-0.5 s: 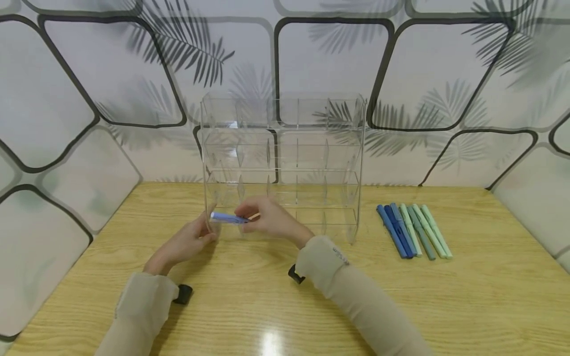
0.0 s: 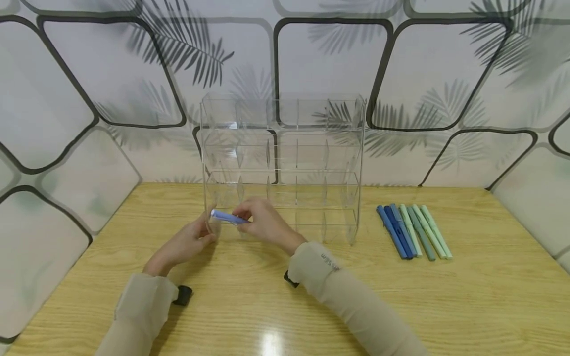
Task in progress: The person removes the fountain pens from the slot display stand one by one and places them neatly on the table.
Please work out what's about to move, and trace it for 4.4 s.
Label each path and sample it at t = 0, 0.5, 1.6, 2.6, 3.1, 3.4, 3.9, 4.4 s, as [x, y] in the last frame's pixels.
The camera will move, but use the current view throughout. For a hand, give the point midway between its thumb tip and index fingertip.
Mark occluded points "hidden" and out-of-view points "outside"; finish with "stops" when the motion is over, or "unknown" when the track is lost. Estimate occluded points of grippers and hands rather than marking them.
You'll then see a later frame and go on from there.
light blue fountain pen: [238, 220] [237, 216] [269, 191] [343, 165] [379, 165] [399, 168] [429, 169] [441, 182]
right hand: [234, 223] [234, 219] [268, 187] [343, 161] [379, 161] [399, 162] [428, 164] [439, 174]

